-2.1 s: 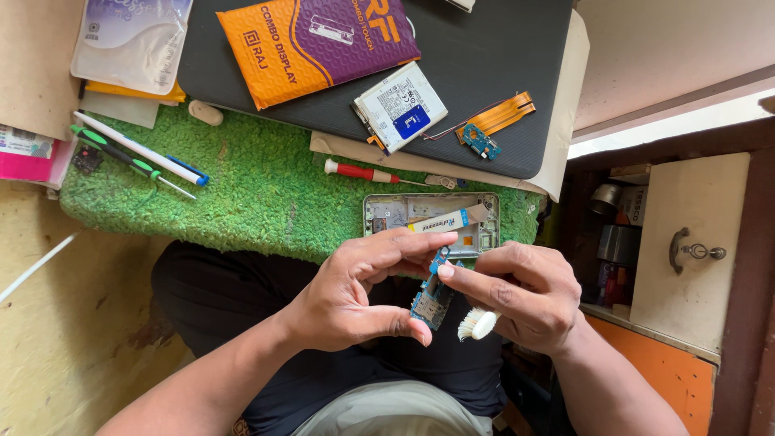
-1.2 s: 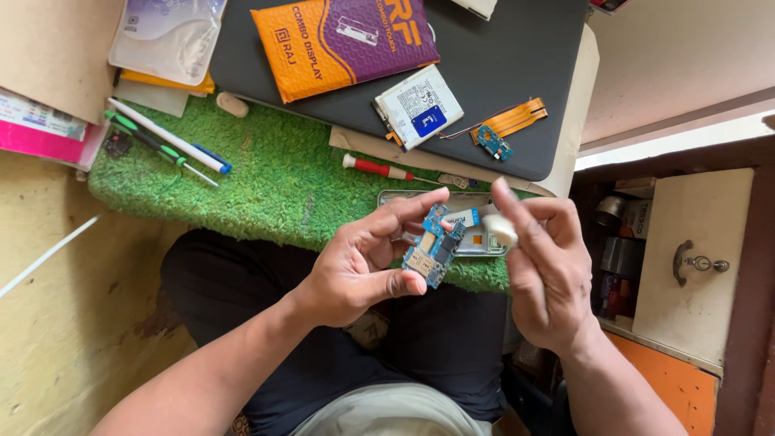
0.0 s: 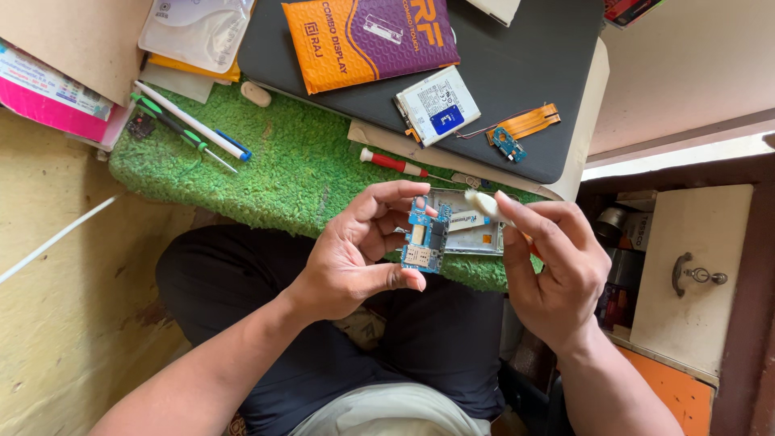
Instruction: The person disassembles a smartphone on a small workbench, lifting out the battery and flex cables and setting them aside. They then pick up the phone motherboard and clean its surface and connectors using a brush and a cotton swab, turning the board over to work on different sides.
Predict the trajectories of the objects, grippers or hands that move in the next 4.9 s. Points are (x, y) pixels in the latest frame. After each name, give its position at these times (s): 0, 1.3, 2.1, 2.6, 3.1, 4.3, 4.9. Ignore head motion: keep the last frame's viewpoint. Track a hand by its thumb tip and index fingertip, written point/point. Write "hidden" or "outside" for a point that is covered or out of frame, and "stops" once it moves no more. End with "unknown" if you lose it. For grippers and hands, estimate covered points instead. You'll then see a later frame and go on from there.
blue phone motherboard: (425, 236) (433, 233) (425, 226) (382, 172) (393, 182) (402, 188) (399, 188)
orange and white toothbrush: (496, 212) (452, 315) (471, 281) (493, 197) (475, 201) (467, 228) (467, 228)
small metal scraper blade: (466, 179) (466, 179) (466, 179) (466, 179) (466, 179) hidden (510, 163)
left hand: (422, 286)/(424, 189) (423, 277)/(430, 186) (417, 270)/(415, 177) (388, 221)/(360, 130) (403, 227)/(375, 138) (410, 232)/(385, 147) (409, 233)/(383, 149)
right hand: (508, 226)/(501, 199) (481, 307)/(452, 296) (493, 277)/(472, 257) (492, 210)/(480, 199) (490, 193)/(485, 179) (468, 184)/(464, 174) (500, 173)/(503, 168)

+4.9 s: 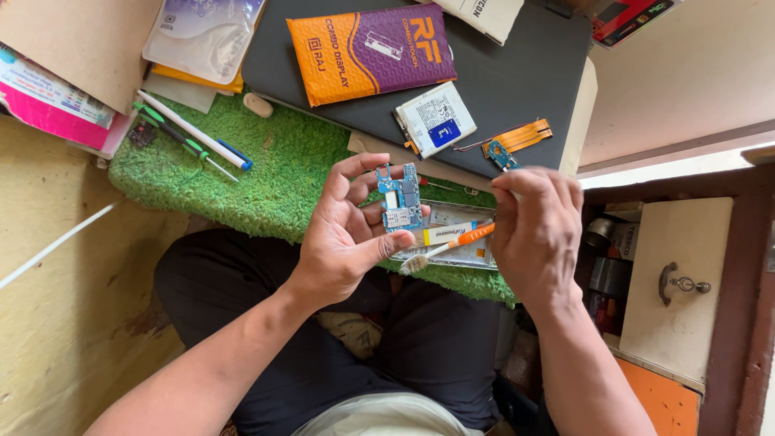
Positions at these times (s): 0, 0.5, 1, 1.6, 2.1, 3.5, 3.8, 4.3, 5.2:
blue phone motherboard: (400, 199) (400, 201) (398, 199) (397, 199) (396, 197) (374, 179) (379, 180) (468, 324) (392, 199)
small metal scraper blade: (505, 176) (426, 219) (418, 223) (417, 222) (415, 218) (437, 209) (480, 173) (495, 169) (418, 220)
left hand: (409, 242)/(384, 161) (412, 236)/(388, 165) (403, 231)/(385, 163) (403, 226)/(382, 165) (402, 225)/(381, 164) (383, 207)/(352, 148) (387, 209)/(356, 150) (448, 349)/(471, 267) (399, 229)/(376, 169)
right hand: (496, 185)/(499, 180) (439, 229)/(437, 215) (429, 245)/(421, 227) (425, 243)/(422, 226) (427, 241)/(418, 224) (447, 212)/(449, 206) (484, 184)/(494, 183) (493, 173)/(505, 171) (433, 233)/(430, 219)

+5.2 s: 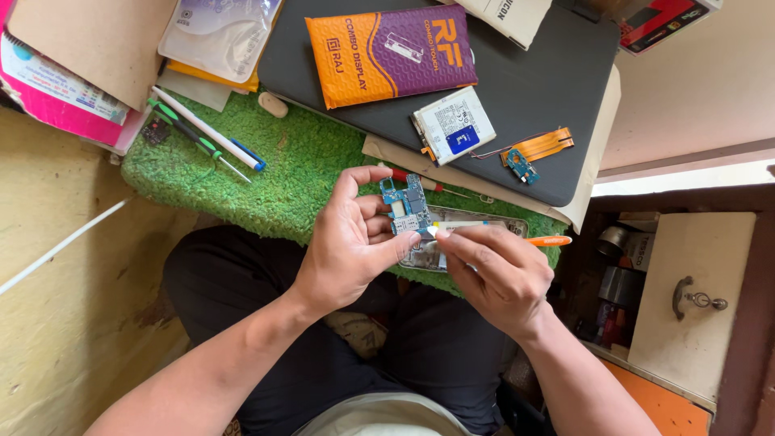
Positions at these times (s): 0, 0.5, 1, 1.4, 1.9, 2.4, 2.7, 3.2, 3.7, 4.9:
left hand: (413, 238)/(392, 176) (412, 236)/(393, 177) (413, 235)/(394, 176) (413, 235)/(392, 176) (413, 236)/(394, 176) (414, 237)/(395, 176) (414, 237)/(395, 176) (414, 238)/(395, 177) (414, 238)/(395, 176) (417, 237)/(410, 183)

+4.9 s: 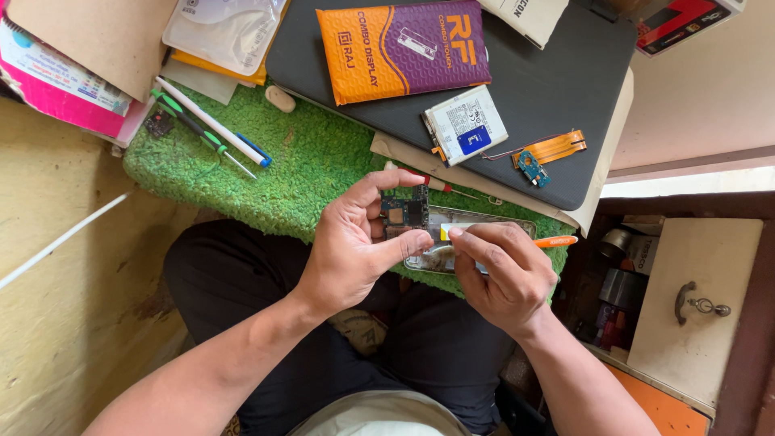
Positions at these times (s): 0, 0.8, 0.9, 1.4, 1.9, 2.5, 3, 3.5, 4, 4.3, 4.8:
blue phone motherboard: (404, 212) (405, 212) (405, 211) (409, 209) (419, 227) (424, 241) stops
small metal scraper blade: (451, 225) (450, 221) (450, 220) (463, 228) (441, 235) (440, 243) (440, 246) (458, 232) (453, 235) (455, 231) (456, 226)
left hand: (426, 240)/(420, 184) (420, 241)/(419, 178) (422, 244)/(417, 174) (422, 245)/(413, 173) (426, 270)/(430, 193) (424, 284)/(437, 207) (426, 287)/(440, 213) stops
right hand: (461, 238)/(457, 229) (458, 236)/(460, 223) (461, 235)/(460, 222) (469, 235)/(471, 228) (454, 247)/(453, 237) (454, 250)/(452, 244) (451, 254)/(451, 247) (469, 240)/(468, 233) (466, 246)/(463, 238) (467, 244)/(465, 238) (475, 239)/(469, 231)

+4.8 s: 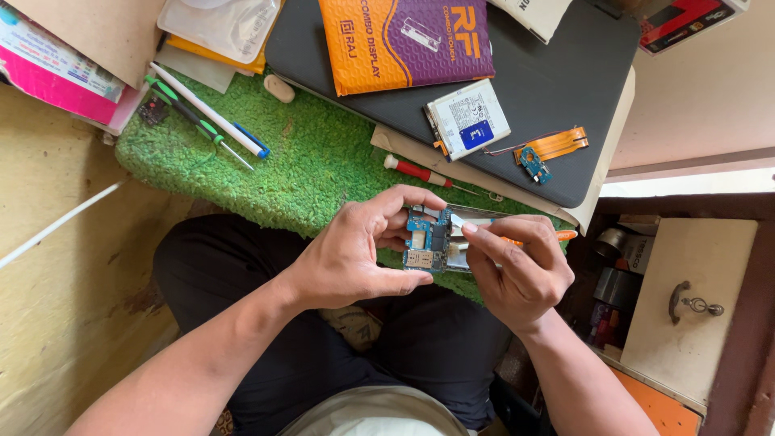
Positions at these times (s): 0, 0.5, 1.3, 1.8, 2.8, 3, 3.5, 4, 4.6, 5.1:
blue phone motherboard: (426, 239) (426, 232) (429, 235) (432, 234) (434, 237) (441, 251) (451, 252) (458, 263) (401, 301) hidden
small metal scraper blade: (458, 222) (460, 223) (463, 218) (462, 225) (485, 217) (474, 201) (472, 191) (477, 190) (486, 187) (535, 287)
left hand: (428, 282)/(444, 208) (423, 278)/(439, 195) (429, 280)/(443, 199) (430, 279)/(442, 201) (433, 283)/(446, 192) (439, 297)/(455, 207) (444, 309)/(461, 205) (447, 317)/(458, 216) (421, 244)/(446, 201) (441, 342)/(441, 349)
right hand: (476, 234)/(471, 226) (477, 234)/(473, 226) (481, 227)/(480, 222) (482, 238)/(474, 228) (497, 232)/(497, 217) (473, 254)/(494, 206) (476, 253)/(491, 195) (482, 262)/(498, 196) (471, 262)/(498, 195) (490, 318)/(540, 292)

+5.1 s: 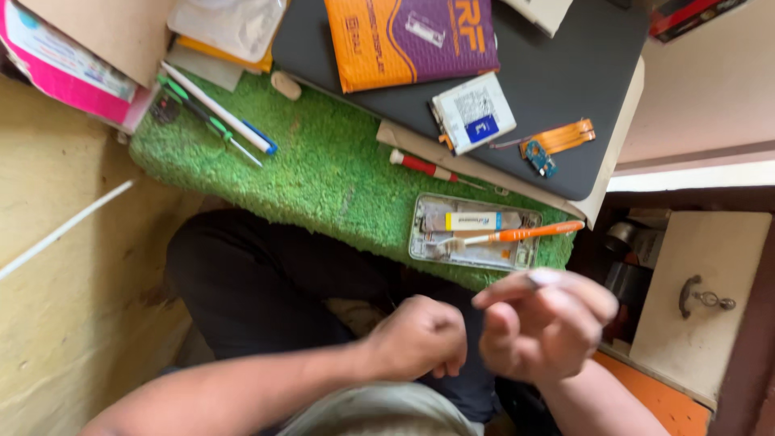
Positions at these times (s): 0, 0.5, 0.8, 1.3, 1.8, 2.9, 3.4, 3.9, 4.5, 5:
blue phone motherboard: hidden hidden hidden (497, 238) (493, 212) (487, 217) (487, 220) stops
small metal scraper blade: (539, 279) (570, 260) (584, 245) (556, 205) (511, 222) (515, 216) (516, 211) (520, 209) (520, 210) (510, 215)
left hand: (448, 334)/(447, 342) (414, 309)/(412, 299) (414, 317)/(411, 316) (510, 269)/(522, 217) (495, 242)/(501, 184) (487, 246)/(491, 193) (486, 249)/(492, 196) stops
right hand: (495, 309)/(544, 283) (535, 302)/(588, 268) (561, 286)/(605, 253) (568, 227)/(577, 212) (528, 234)/(533, 220) (523, 225)/(535, 216) (521, 223)/(533, 214) (525, 221)/(537, 211) (529, 222)/(534, 212) (521, 226)/(526, 217)

